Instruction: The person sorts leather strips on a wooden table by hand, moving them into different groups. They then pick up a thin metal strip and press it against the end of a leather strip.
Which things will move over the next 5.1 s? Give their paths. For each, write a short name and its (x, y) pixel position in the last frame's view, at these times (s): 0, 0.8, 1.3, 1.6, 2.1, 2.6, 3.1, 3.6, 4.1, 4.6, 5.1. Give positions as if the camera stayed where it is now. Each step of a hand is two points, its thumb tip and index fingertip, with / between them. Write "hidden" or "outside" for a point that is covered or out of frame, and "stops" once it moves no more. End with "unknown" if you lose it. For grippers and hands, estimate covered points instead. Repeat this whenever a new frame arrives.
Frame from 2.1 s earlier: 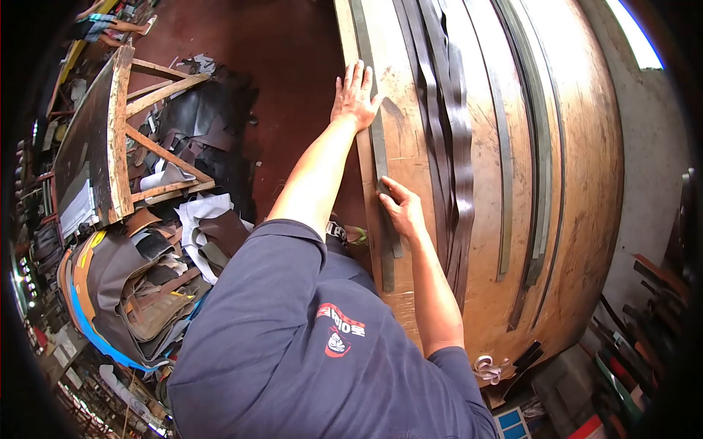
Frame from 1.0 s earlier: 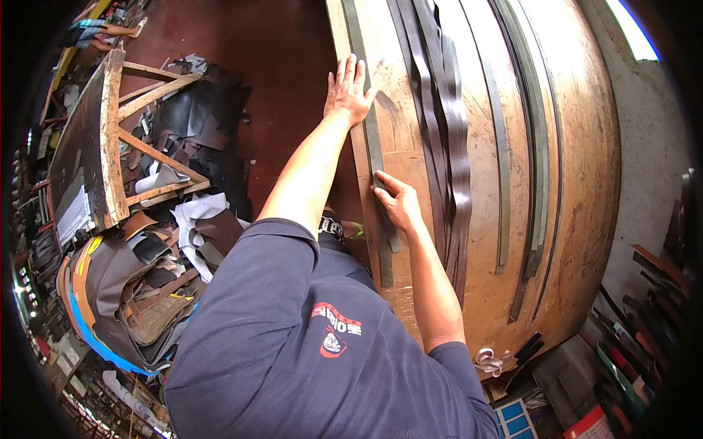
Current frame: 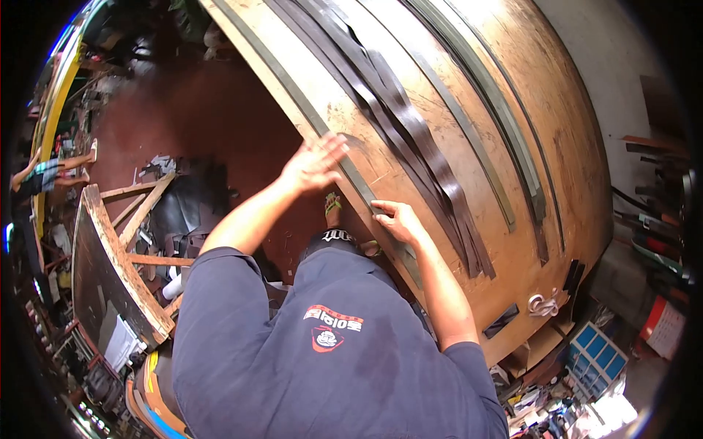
dark green leather strip: (323, 130) (329, 141) (326, 140) (328, 141) stops
left hand: (334, 179)/(345, 148) (348, 151)/(322, 129) (348, 150)/(321, 127) (348, 150)/(322, 127) (371, 210)/(386, 198) (370, 213)/(382, 206) (376, 223)/(389, 216) (380, 224)/(390, 221) (380, 224)/(388, 221) (384, 233)/(393, 228) (381, 235)/(394, 229)
right hand: (377, 219)/(373, 203) (400, 241)/(398, 216) (400, 245)/(395, 227) (401, 247)/(398, 229) (406, 248)/(400, 232) (406, 250)/(399, 231) (406, 249)/(400, 231) (405, 249)/(400, 231) (404, 248)/(402, 233) (402, 247)/(402, 233) (411, 255)/(416, 247)

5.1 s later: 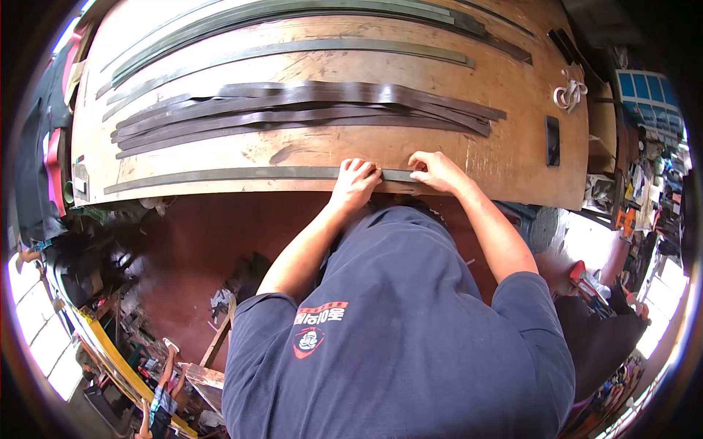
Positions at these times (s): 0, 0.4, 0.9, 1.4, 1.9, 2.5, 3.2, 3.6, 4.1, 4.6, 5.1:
dark green leather strip: (267, 172) (273, 172) (277, 171) stops
left hand: (378, 187)/(381, 172) (380, 183)/(381, 171) (389, 183)/(392, 170) (390, 184)/(394, 172) (390, 183)/(393, 173) (401, 186)/(406, 175) (401, 185)/(407, 174) (412, 184)/(414, 174) stops
right hand: (415, 176)/(413, 165) (420, 176)/(416, 170) (420, 174)/(416, 171) (420, 175)/(416, 171) (419, 175)/(415, 170) (418, 177)/(415, 170) (428, 178)/(427, 173) (428, 178)/(427, 173) (428, 178)/(428, 173) (435, 168)/(436, 163) (442, 181)/(443, 174)

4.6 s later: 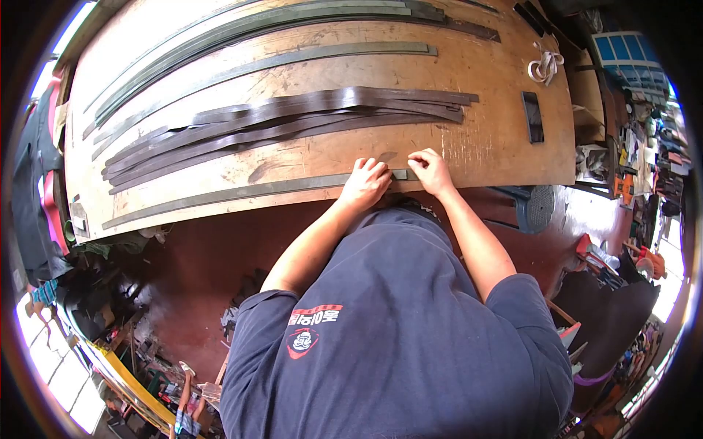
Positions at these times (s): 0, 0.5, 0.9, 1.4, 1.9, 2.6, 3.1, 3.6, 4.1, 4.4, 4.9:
dark green leather strip: (257, 190) (257, 190) (258, 190) (257, 190) (263, 190) (276, 191) (280, 190) (237, 193) (182, 204) (174, 206) (185, 199)
left hand: (389, 183)/(390, 175) (388, 184)/(392, 171) (387, 186)/(395, 172) (388, 190)/(395, 173) (389, 193)/(395, 171) (392, 198)/(382, 173) (400, 195)/(384, 167) (244, 202)/(217, 188) (129, 210)/(119, 216) (113, 217)/(104, 222) (128, 197)/(110, 197)
right hand: (409, 163)/(409, 158) (417, 175)/(417, 168) (416, 176)/(415, 170) (416, 177)/(416, 170) (417, 190)/(412, 174) (407, 205)/(395, 179) (406, 205)/(401, 172) (396, 197)/(399, 168) (393, 200)/(401, 168) (390, 203)/(401, 167) (331, 180)/(339, 150)

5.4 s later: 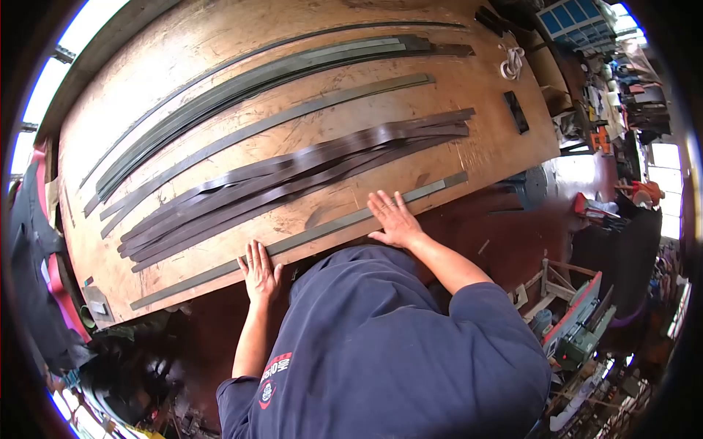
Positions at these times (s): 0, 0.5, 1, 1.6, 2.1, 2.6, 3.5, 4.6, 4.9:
dark green leather strip: (310, 234) (299, 229) (289, 231) (315, 192) (247, 114) (245, 128) (272, 120) (249, 114) (249, 114)
olive green leather strip: (258, 127) (258, 127) (258, 127) (258, 127) (258, 127) (258, 127) (258, 127) (251, 144) (249, 141)
left hand: (281, 264)/(258, 244) (283, 261)/(260, 245) (336, 244)/(324, 221) (161, 288)/(158, 280) (104, 206)/(93, 191) (165, 152)/(148, 155) (176, 154)/(162, 146) (201, 173)/(189, 159) (196, 171)/(191, 158)
right hand: (371, 235)/(369, 200) (435, 209)/(441, 172) (398, 211)/(394, 200) (433, 151)/(441, 131) (390, 58)/(385, 34) (337, 85)/(336, 63) (334, 87)/(341, 67) (329, 113)/(322, 94) (327, 108)/(323, 96)

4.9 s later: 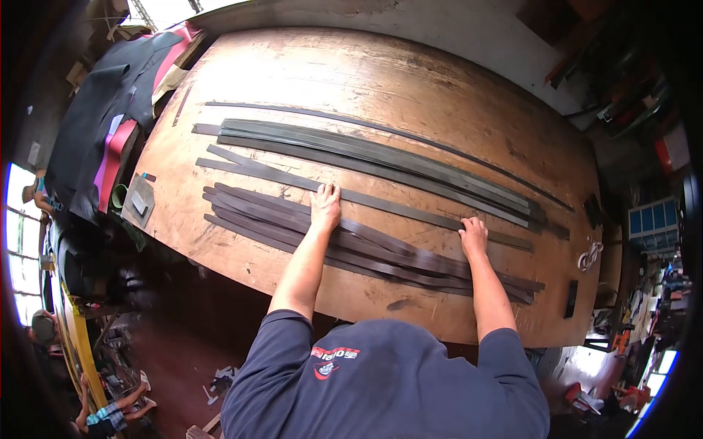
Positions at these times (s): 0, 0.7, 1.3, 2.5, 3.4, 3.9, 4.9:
olive green leather strip: (371, 201) (392, 209) (421, 213) (368, 223) (320, 287) stops
olive green leather strip: (357, 198) (357, 198) (357, 198) (357, 198) (357, 198) (338, 201) (372, 184)
left hand: (335, 200)/(336, 187) (340, 199)/(339, 187) (454, 246)/(452, 230) (210, 153)/(220, 148) (257, 219)/(264, 198) (268, 184)/(266, 176) (280, 251)/(257, 238)
right hand: (459, 231)/(462, 220) (505, 248)/(509, 233) (510, 249)/(514, 245) (507, 292)/(509, 285) (469, 243)/(473, 225) (476, 236)/(489, 227) (447, 306)/(462, 293)

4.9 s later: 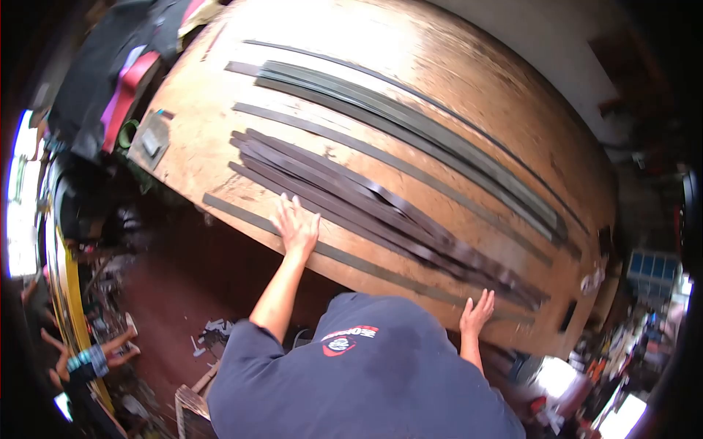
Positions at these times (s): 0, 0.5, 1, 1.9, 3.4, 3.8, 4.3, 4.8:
olive green leather strip: (360, 264) (385, 280) (352, 254) stops
dark brown leather strip: (373, 238) (373, 238) (373, 238) (390, 232) (380, 235) (379, 244) (366, 237) (370, 225)
left hand: (317, 216)/(293, 199) (315, 239)/(294, 222) (397, 270)/(395, 249) (405, 265)/(397, 244) (390, 255)/(386, 252) (356, 228)/(368, 228) (255, 194)/(251, 190) (268, 195)/(244, 198)
right hand: (470, 300)/(486, 290) (477, 323)/(488, 319) (497, 304)/(505, 295) (501, 300)/(506, 294) (536, 410)/(532, 403) (564, 395)/(561, 389) (528, 323)/(530, 324) (525, 320)/(537, 313)

